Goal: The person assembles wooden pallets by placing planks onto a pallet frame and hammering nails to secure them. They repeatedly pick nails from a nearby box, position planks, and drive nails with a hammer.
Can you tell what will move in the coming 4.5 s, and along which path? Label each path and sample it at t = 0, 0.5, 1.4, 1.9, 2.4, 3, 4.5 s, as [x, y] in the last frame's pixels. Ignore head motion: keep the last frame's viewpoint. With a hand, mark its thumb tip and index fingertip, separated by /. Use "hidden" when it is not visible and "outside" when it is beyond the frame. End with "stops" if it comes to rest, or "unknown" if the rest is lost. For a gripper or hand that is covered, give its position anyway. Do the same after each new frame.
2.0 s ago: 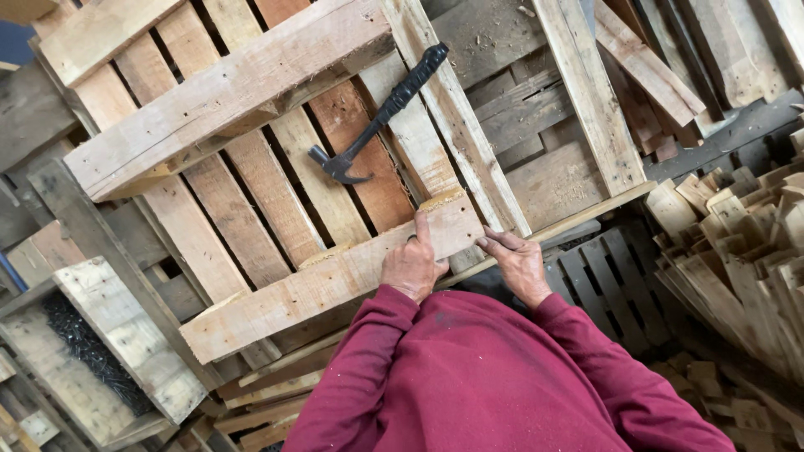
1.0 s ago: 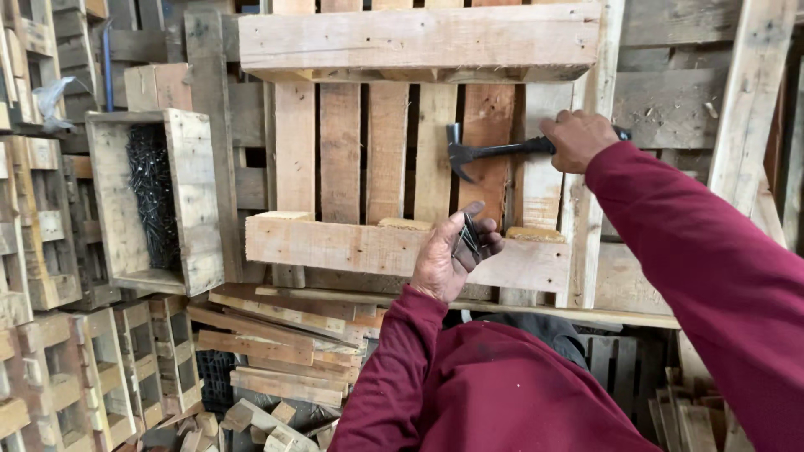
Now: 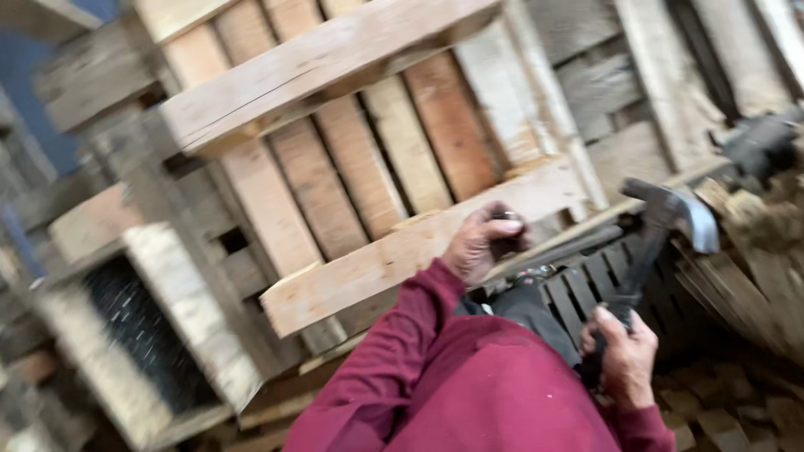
black-handled claw hammer: [643, 264] [611, 288] [612, 261] [596, 251] [602, 247] [616, 224] [637, 225]
handful of dark nails: [506, 231] [513, 195] [536, 188] [504, 174] [502, 174] [501, 157] [531, 174]
left hand: [512, 226]/[511, 219] [539, 195]/[535, 187] [560, 199]/[560, 191] [516, 163]/[516, 166] [512, 166]/[510, 165] [504, 144]/[509, 145] [549, 174]/[541, 170]
right hand: [602, 311]/[601, 312] [599, 335]/[593, 330] [599, 304]/[590, 306] [606, 293]/[597, 298] [611, 275]/[600, 280] [606, 278]/[596, 291] [625, 281]/[617, 285]

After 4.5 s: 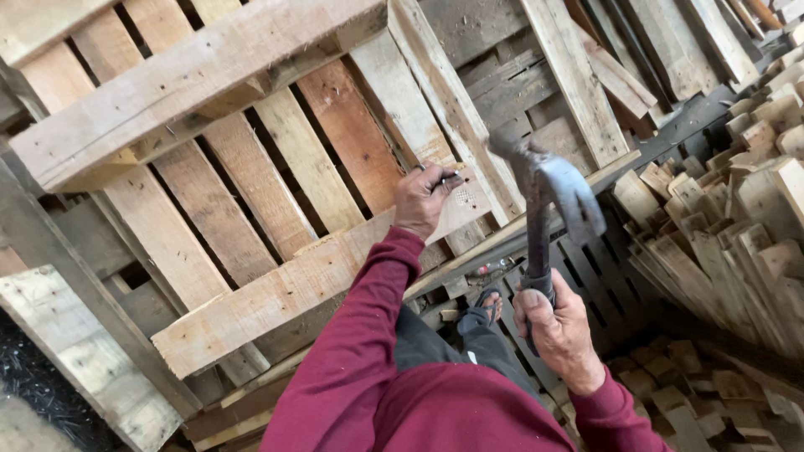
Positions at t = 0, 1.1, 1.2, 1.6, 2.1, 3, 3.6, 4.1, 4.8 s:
black-handled claw hammer: [540, 232] [518, 216] [501, 234] [495, 235] [327, 276] [290, 261] [261, 263] [208, 280] [148, 228]
handful of dark nails: [442, 182] [391, 164] [396, 160] [380, 174] [275, 343] [180, 351] [159, 315] [191, 302] hidden
left hand: [460, 180]/[451, 177] [397, 151]/[399, 149] [395, 146]/[400, 150] [365, 162]/[365, 149] [247, 337]/[252, 331] [153, 350]/[165, 340] [146, 305]/[145, 302] [182, 289]/[169, 286] [207, 311]/[214, 314]
right hand: [527, 293]/[523, 296] [532, 264]/[529, 272] [517, 264]/[519, 281] [503, 266]/[505, 278] [358, 299]/[376, 300] [314, 282]/[338, 274] [291, 275]/[325, 266] [241, 292]/[274, 282] [183, 244]/[230, 252]

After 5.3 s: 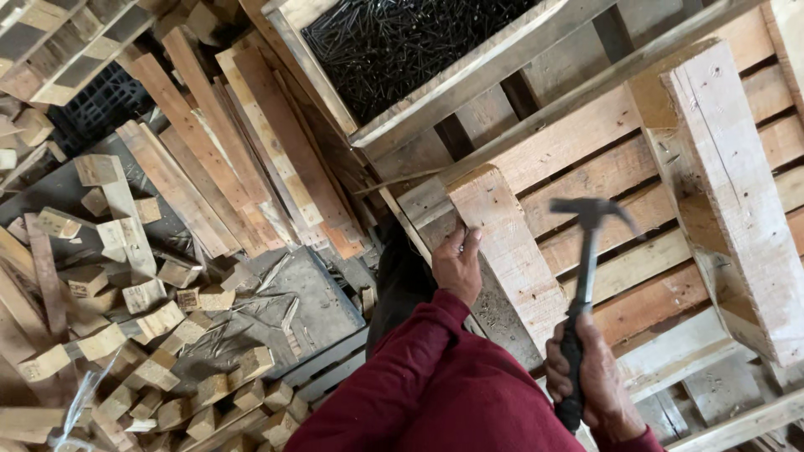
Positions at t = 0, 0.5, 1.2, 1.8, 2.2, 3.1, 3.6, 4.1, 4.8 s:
black-handled claw hammer: [585, 282] [563, 288] [608, 226] [786, 315] [549, 240] [535, 294] [554, 283] [664, 261] [534, 262]
handful of dark nails: hidden hidden hidden [450, 213] [451, 244] [453, 220] [463, 208] [423, 204] hidden
left hand: [478, 232]/[473, 223] [476, 232]/[473, 228] [480, 225]/[472, 216] [468, 216]/[456, 218] [449, 225]/[460, 223] [463, 201]/[463, 203] [478, 202]/[479, 195] [438, 190]/[444, 188] [441, 216]/[455, 217]
right hand: [589, 316]/[561, 342] [577, 316]/[553, 342] [618, 292]/[609, 302] [694, 342]/[662, 311] [562, 302]/[552, 310] [539, 337]/[535, 352] [553, 338]/[545, 343] [616, 352]/[594, 330] [559, 284]/[562, 297]

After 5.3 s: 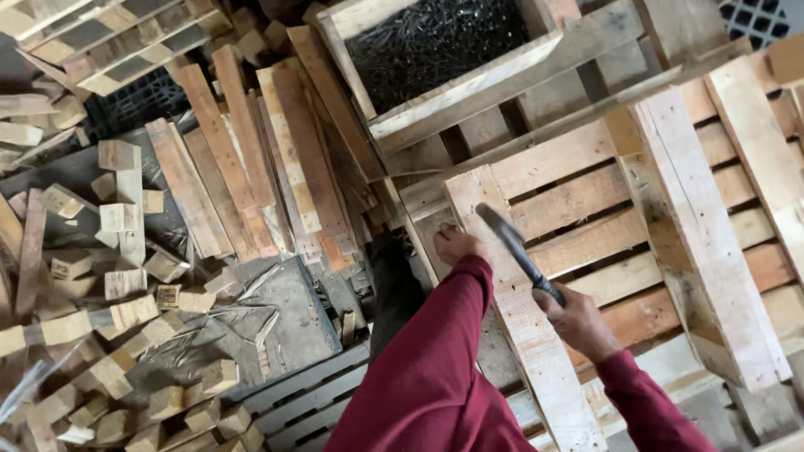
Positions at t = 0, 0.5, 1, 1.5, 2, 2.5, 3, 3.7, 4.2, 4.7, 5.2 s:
black-handled claw hammer: [521, 255] [500, 425] [474, 410] [471, 432] [497, 422] [519, 437] [505, 409] outside [496, 416] [478, 412] [486, 419]
handful of dark nails: hidden [444, 284] [499, 313] [504, 323] [513, 334] [532, 269] [532, 281] [534, 269] [490, 301] [494, 308] [493, 315]
left hand: [437, 221]/[449, 221] [453, 270]/[459, 272] [513, 316]/[511, 318] [516, 340]/[519, 337] [529, 355]/[537, 351] [547, 269]/[551, 269] [556, 284]/[544, 281] [546, 260]/[540, 275] [502, 286]/[509, 291] [501, 323]/[507, 319] [502, 333]/[507, 329]
right hand: [534, 292]/[543, 309] [476, 450]/outside [441, 426]/[428, 427] [440, 443]/[422, 441] [458, 435]/[442, 431] [478, 442]/[468, 449] [492, 439]/[480, 444] outside [454, 433]/[439, 425] [443, 424]/[428, 420] [443, 436]/[436, 420]

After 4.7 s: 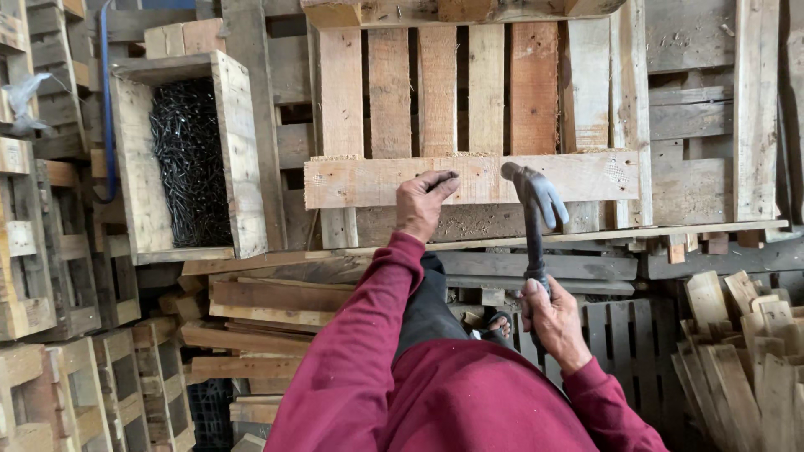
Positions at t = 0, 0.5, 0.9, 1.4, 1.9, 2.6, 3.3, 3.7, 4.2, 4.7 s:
black-handled claw hammer: [534, 239] [532, 237] [720, 270] [748, 227] [768, 249] [480, 198] [189, 131] stops
partly built wooden pallet: [465, 63] [465, 63] [465, 63] [465, 63] [465, 63] [465, 63] [465, 63] [466, 45] [453, 82] [559, 135]
handful of dark nails: [440, 182] [448, 185] [407, 143] [398, 141] [395, 136] [340, 145] hidden hidden hidden hidden
left hand: [457, 181]/[456, 172] [469, 183]/[467, 176] [405, 139]/[398, 117] [395, 132]/[384, 119] [393, 129]/[388, 119] [333, 134]/[334, 126] [366, 212]/[377, 217] [439, 186]/[445, 196] [383, 56]/[383, 54] [529, 52]/[513, 61]
right hand: [530, 278]/[525, 289] [528, 287]/[518, 285] [698, 311]/[626, 266] [698, 245]/[654, 226] [667, 255]/[638, 244] [485, 234]/[497, 241] [259, 146]/[243, 131] outside [472, 15]/[509, 38] [615, 108]/[611, 102]

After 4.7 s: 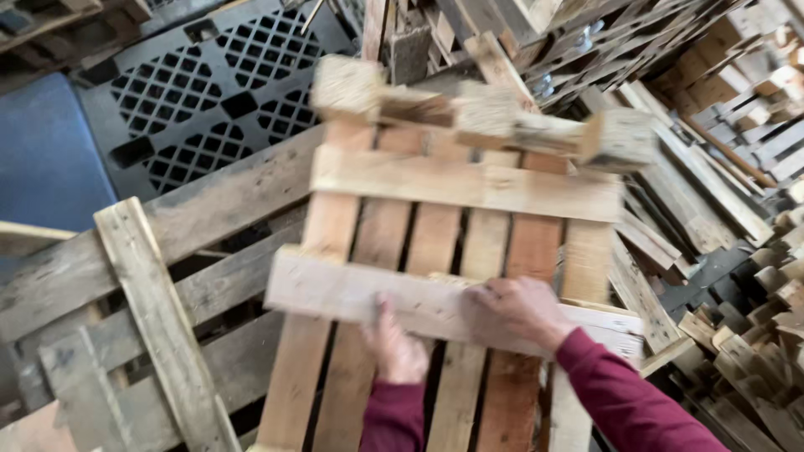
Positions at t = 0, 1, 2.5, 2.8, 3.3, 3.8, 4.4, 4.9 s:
partly built wooden pallet: [452, 320] [465, 269] [332, 231] [353, 259] [338, 250] [260, 316] [209, 388] [209, 388]
pale pinkish wooden plank: hidden [273, 303] [136, 165] hidden hidden hidden hidden hidden
left hand: [383, 298]/[376, 295] [479, 220]/[468, 224] [399, 201]/[376, 166] outside/[437, 387] outside/[383, 401] outside outside outside
right hand: [484, 309]/[479, 296] [539, 287]/[536, 296] [374, 308]/[370, 301] [508, 334]/[510, 285] [466, 353]/[460, 288] [349, 443]/[354, 392] [343, 433]/[342, 394] outside

